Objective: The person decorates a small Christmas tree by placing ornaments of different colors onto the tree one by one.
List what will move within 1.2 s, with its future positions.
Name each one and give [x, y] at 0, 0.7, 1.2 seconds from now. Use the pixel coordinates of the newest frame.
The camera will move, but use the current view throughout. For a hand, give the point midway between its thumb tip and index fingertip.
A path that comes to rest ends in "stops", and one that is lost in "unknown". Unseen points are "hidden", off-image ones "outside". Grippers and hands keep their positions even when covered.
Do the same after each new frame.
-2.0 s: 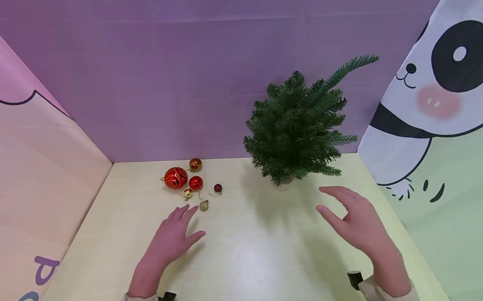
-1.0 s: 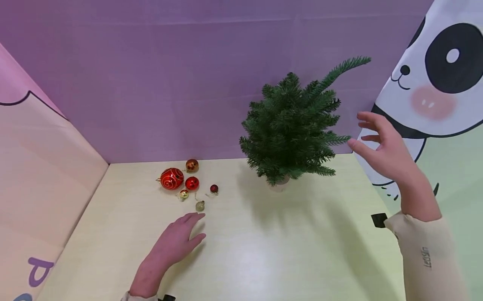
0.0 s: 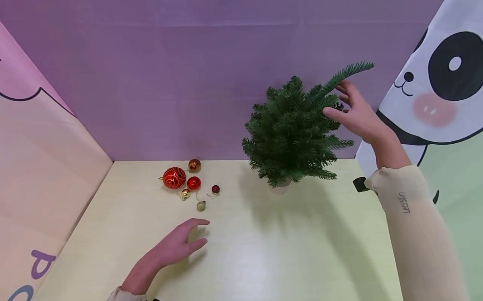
left hand: [203, 228] [193, 220] [183, 211]

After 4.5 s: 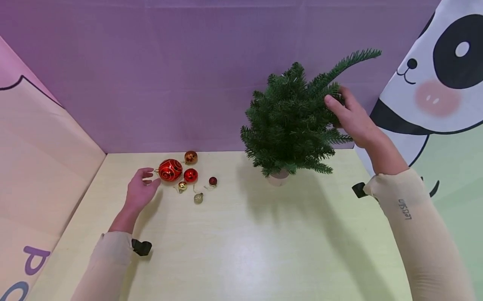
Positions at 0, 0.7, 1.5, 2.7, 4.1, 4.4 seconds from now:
small shiny gold ball ornament: [182, 186] [182, 186] [185, 187] [178, 188] [169, 187] [169, 189]
large red ornament with gold swirls: [170, 171] [170, 171] [170, 171] [171, 167] [162, 166] [158, 169]
left hand: [153, 173] [169, 184] [178, 186] [173, 187] [168, 191] [169, 191]

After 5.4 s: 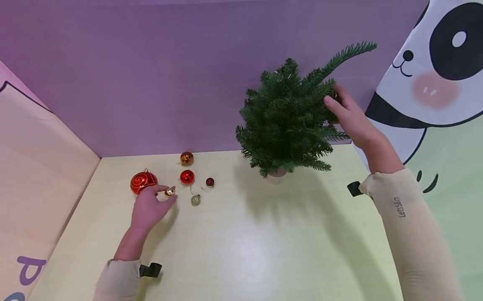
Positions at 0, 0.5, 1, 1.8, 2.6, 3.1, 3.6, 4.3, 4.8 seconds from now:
small shiny gold ball ornament: [169, 192] [178, 180] [185, 170] [197, 159] [210, 150] [207, 149] [210, 146] [222, 140] [225, 136]
left hand: [168, 192] [176, 181] [184, 169] [195, 159] [208, 151] [206, 151] [208, 148] [220, 141] [224, 137]

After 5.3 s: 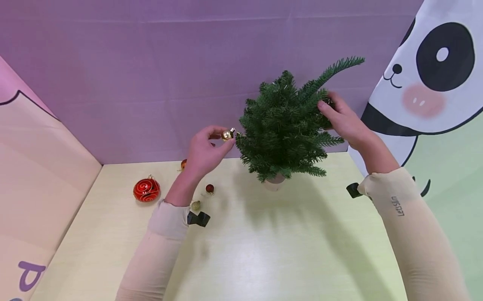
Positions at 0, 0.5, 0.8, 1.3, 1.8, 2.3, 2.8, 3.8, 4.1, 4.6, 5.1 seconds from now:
small shiny gold ball ornament: [227, 135] [226, 133] [228, 131] [231, 132] [235, 131] [232, 131] [233, 134] [233, 139] [234, 144] [238, 149] [243, 157]
left hand: [225, 137] [225, 135] [227, 134] [229, 134] [233, 133] [231, 133] [231, 136] [232, 141] [232, 146] [234, 151] [239, 144]
right hand: [316, 98] [313, 98] [317, 100] [296, 134] [260, 137] [243, 137] [241, 137] [242, 140] [246, 140] [249, 140] [244, 142]

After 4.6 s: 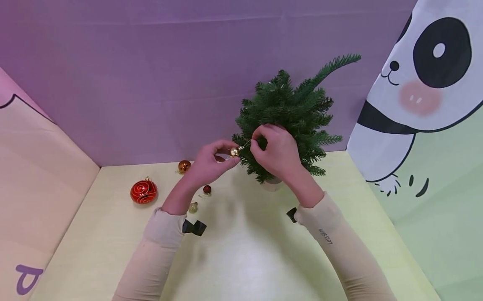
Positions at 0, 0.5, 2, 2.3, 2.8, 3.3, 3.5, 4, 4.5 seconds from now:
small shiny gold ball ornament: [235, 151] [240, 159] [236, 152] [235, 149] [234, 147] [235, 138] [233, 133] [236, 133] [237, 132]
left hand: [231, 153] [236, 146] [229, 137] [228, 135] [225, 131] [226, 122] [227, 119] [230, 118] [231, 116]
right hand: [246, 141] [241, 143] [237, 138] [236, 139] [235, 132] [234, 123] [234, 121] stops

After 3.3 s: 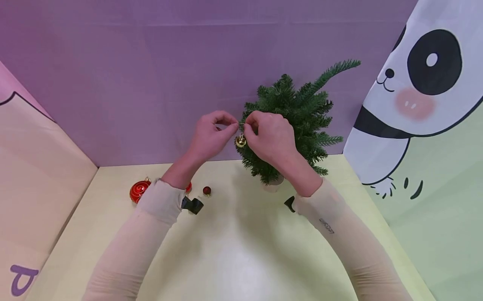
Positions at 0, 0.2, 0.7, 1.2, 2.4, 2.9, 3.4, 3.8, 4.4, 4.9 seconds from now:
left hand: [231, 125] [231, 122] [234, 121] [235, 119] [233, 123] [230, 126] [224, 136] [221, 147] [217, 157] [216, 163]
right hand: [239, 126] [239, 124] [241, 122] [241, 121] [239, 125] [240, 125] [237, 137] [246, 142] [279, 142] [305, 133]

